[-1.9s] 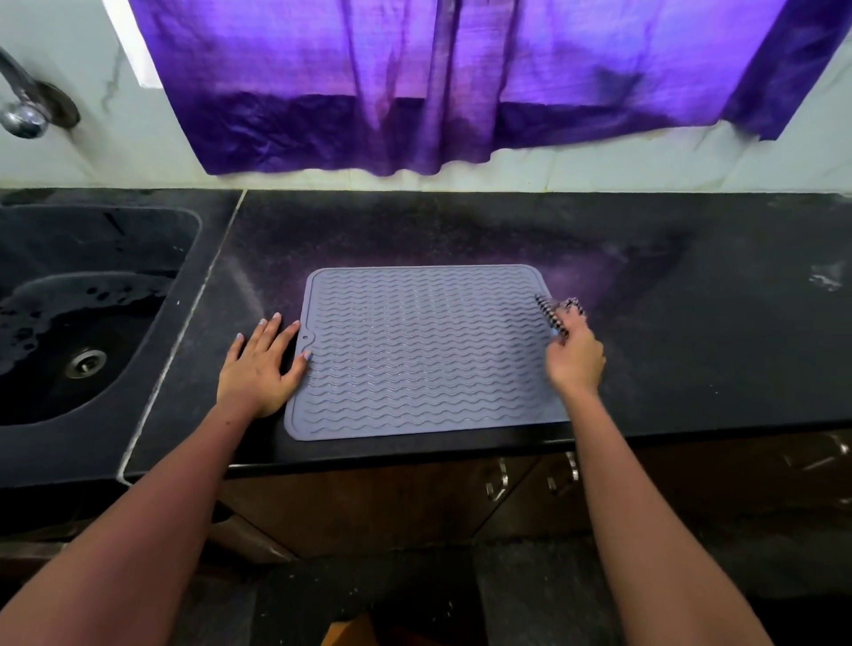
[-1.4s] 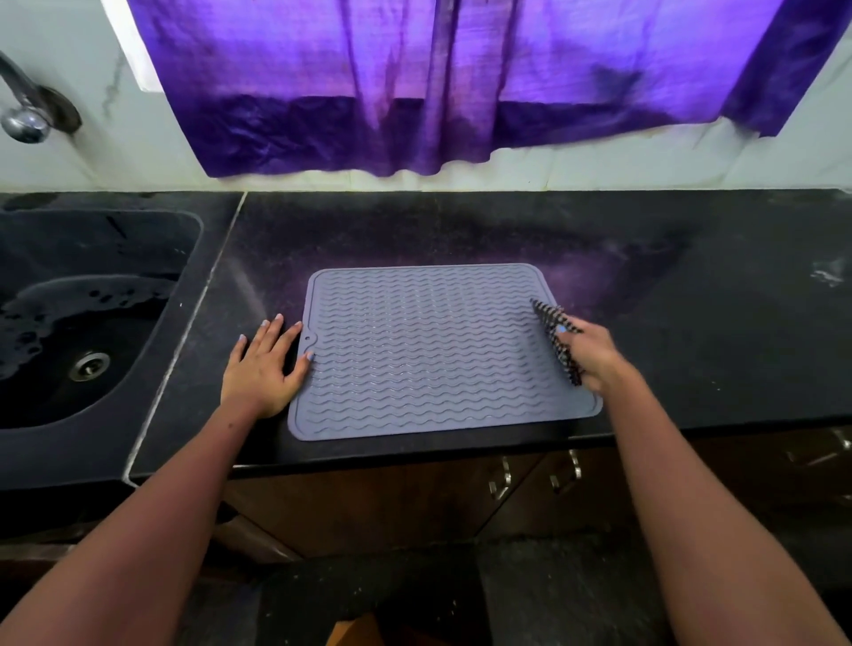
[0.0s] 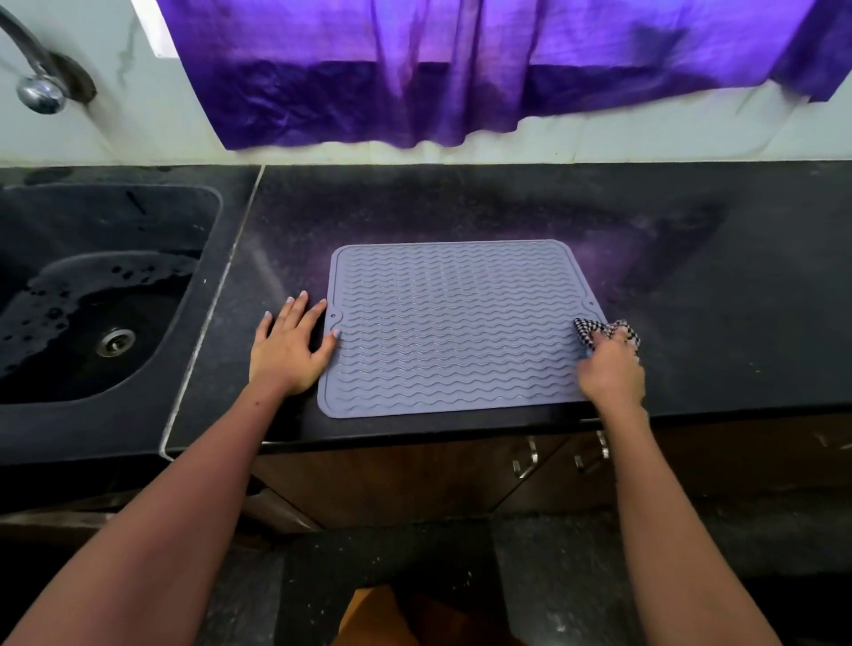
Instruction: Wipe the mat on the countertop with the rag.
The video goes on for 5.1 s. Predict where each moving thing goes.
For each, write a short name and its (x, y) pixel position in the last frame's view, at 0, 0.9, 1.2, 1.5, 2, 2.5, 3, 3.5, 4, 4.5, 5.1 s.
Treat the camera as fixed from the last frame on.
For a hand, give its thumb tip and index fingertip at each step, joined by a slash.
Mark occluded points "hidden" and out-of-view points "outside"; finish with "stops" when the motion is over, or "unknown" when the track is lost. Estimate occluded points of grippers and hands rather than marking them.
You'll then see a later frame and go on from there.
black and white checkered rag: (606, 334) (574, 258) (544, 282) (549, 244) (535, 262) (460, 258) (398, 257) (391, 224) (366, 257) (342, 284) (340, 318)
left hand: (335, 330)/(322, 300) (332, 330)/(319, 300) (321, 314)/(318, 298) (322, 301)/(315, 274) (326, 302)/(319, 273) (326, 300)/(318, 273) (325, 300)/(318, 271) (324, 299)/(318, 271) (326, 304)/(318, 271) (319, 305)/(316, 272) (311, 324)/(309, 296)
right hand: (588, 357)/(599, 337) (575, 281)/(576, 266) (538, 312)/(540, 285) (556, 259)/(559, 248) (536, 254)/(539, 252) (459, 283)/(458, 257) (406, 286)/(398, 246) (396, 232)/(393, 222) (366, 261)/(358, 245) (341, 316)/(337, 276) (337, 345)/(336, 308)

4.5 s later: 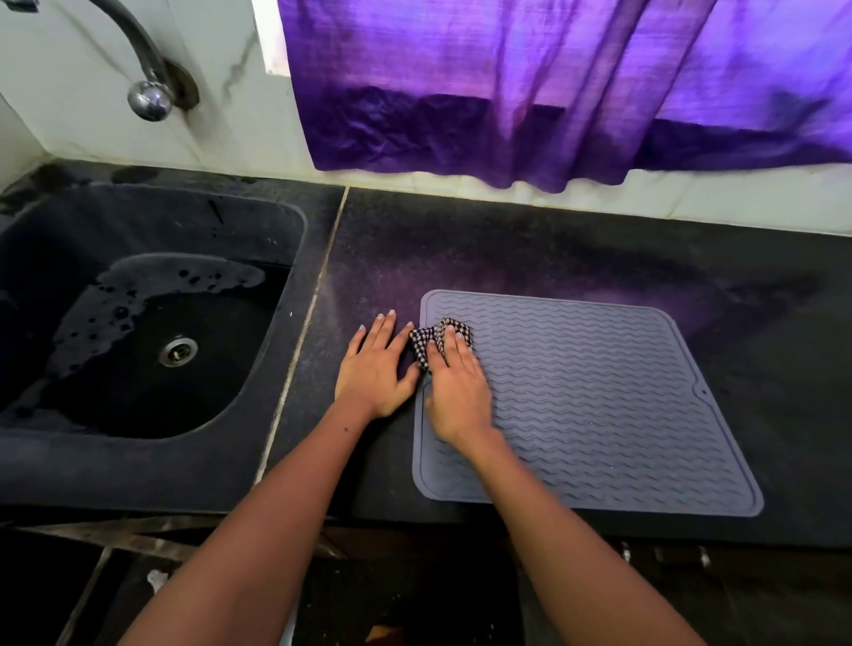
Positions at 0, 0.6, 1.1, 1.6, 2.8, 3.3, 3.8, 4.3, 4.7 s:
black and white checkered rag: (439, 340) (441, 383) (467, 374) (460, 418) (554, 391) (588, 392) (675, 368) (662, 396) (669, 383)
left hand: (417, 363)/(408, 320) (407, 383)/(400, 346) (404, 382)/(400, 348) (404, 382)/(399, 348) (431, 394)/(400, 351) stops
right hand: (435, 374)/(433, 329) (437, 414)/(435, 370) (469, 409)/(471, 362) (467, 419)/(448, 395) (550, 429)/(545, 377) (576, 427)/(585, 378) (679, 390)/(682, 355) (671, 395)/(657, 373) (658, 414)/(664, 372)

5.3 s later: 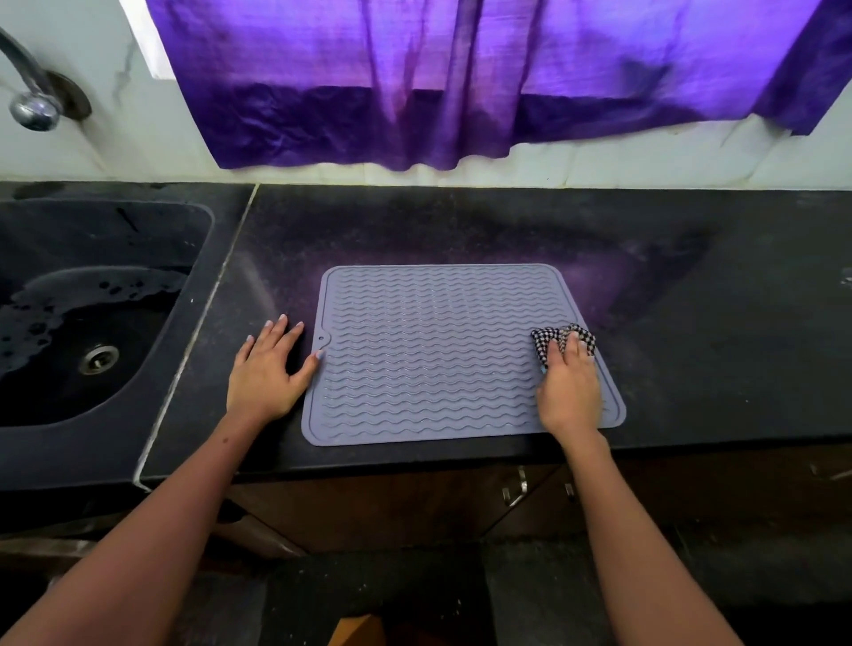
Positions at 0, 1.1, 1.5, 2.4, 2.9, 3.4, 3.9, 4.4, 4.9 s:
black and white checkered rag: (562, 342) (623, 341) (595, 368) (555, 351) (462, 354) (390, 362) (386, 340) (357, 361) (326, 373)
left hand: (318, 353)/(297, 324) (318, 354)/(297, 324) (318, 353)/(297, 323) (317, 354)/(298, 324) (317, 353)/(298, 322) (316, 351)/(297, 322) (302, 348)/(299, 321) stops
right hand: (550, 376)/(558, 333) (622, 360)/(625, 339) (580, 401)/(588, 360) (553, 344)/(539, 331) (465, 382)/(455, 342) (388, 399)/(387, 347) (386, 357)/(388, 320) (356, 366)/(352, 337) (316, 430)/(310, 372)

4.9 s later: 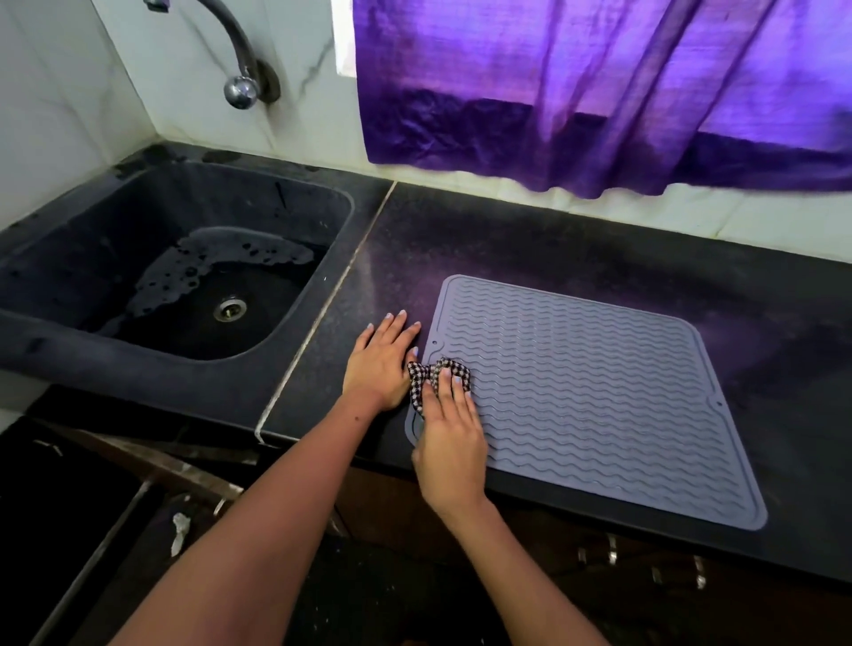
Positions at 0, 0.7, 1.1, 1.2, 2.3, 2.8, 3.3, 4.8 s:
black and white checkered rag: (438, 380) (454, 336) (463, 310) (464, 308) (543, 273) (551, 303) (580, 312) (653, 322)
left hand: (415, 348)/(415, 319) (426, 354)/(417, 319) (428, 351)/(417, 318) stops
right hand: (417, 433)/(424, 375) (458, 348)/(455, 320) (447, 342)/(460, 298) (451, 341)/(459, 297) (539, 296)/(547, 264) (554, 299)/(550, 290) (575, 339)/(576, 300) (662, 321)/(656, 303)

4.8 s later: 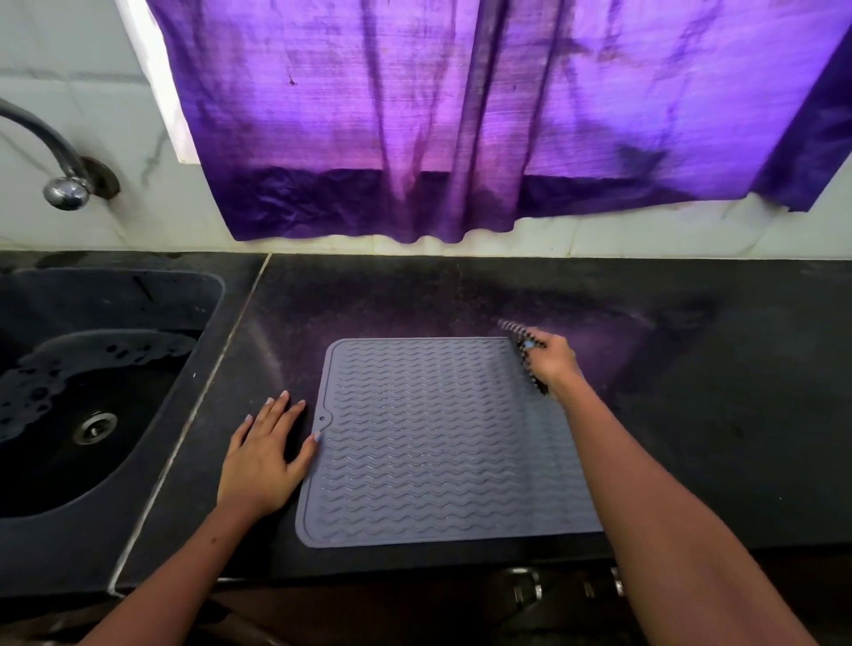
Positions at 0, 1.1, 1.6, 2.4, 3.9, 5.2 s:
black and white checkered rag: (524, 348) (545, 389) (568, 401) (585, 450) (466, 448) (354, 452)
left hand: (316, 434)/(302, 400) (315, 435)/(300, 401) (315, 435)/(300, 401) (316, 436)/(299, 401) (315, 453)/(298, 400) (298, 444)/(298, 402)
right hand: (530, 346)/(523, 330) (542, 419)/(547, 379) (583, 426)/(569, 391) (579, 489)/(586, 447) (467, 489)/(469, 440) (348, 492)/(356, 436)

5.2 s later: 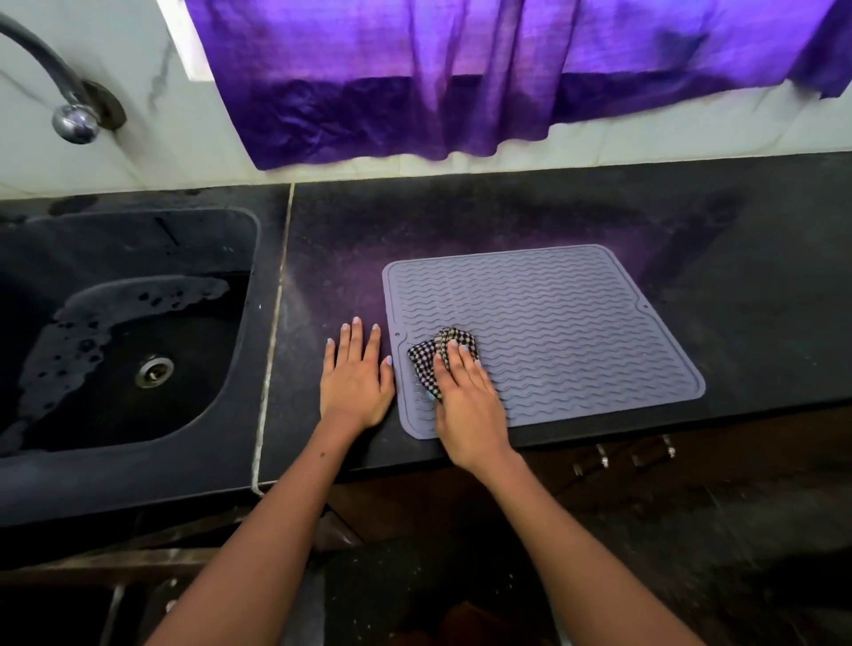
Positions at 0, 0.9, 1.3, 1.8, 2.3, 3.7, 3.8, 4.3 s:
black and white checkered rag: (441, 358) (419, 352) (412, 325) (475, 295) (434, 323) (530, 309) (532, 305) (559, 312)
left hand: (386, 357)/(371, 322) (384, 356)/(372, 319) (386, 355)/(372, 321) (391, 354)/(373, 322) (401, 355)/(373, 321) stops
right hand: (441, 393)/(440, 344) (420, 389)/(409, 348) (414, 348)/(411, 311) (476, 289)/(474, 278) (446, 349)/(429, 316) (544, 340)/(524, 303) (547, 326)/(534, 300) (557, 344)/(556, 302)

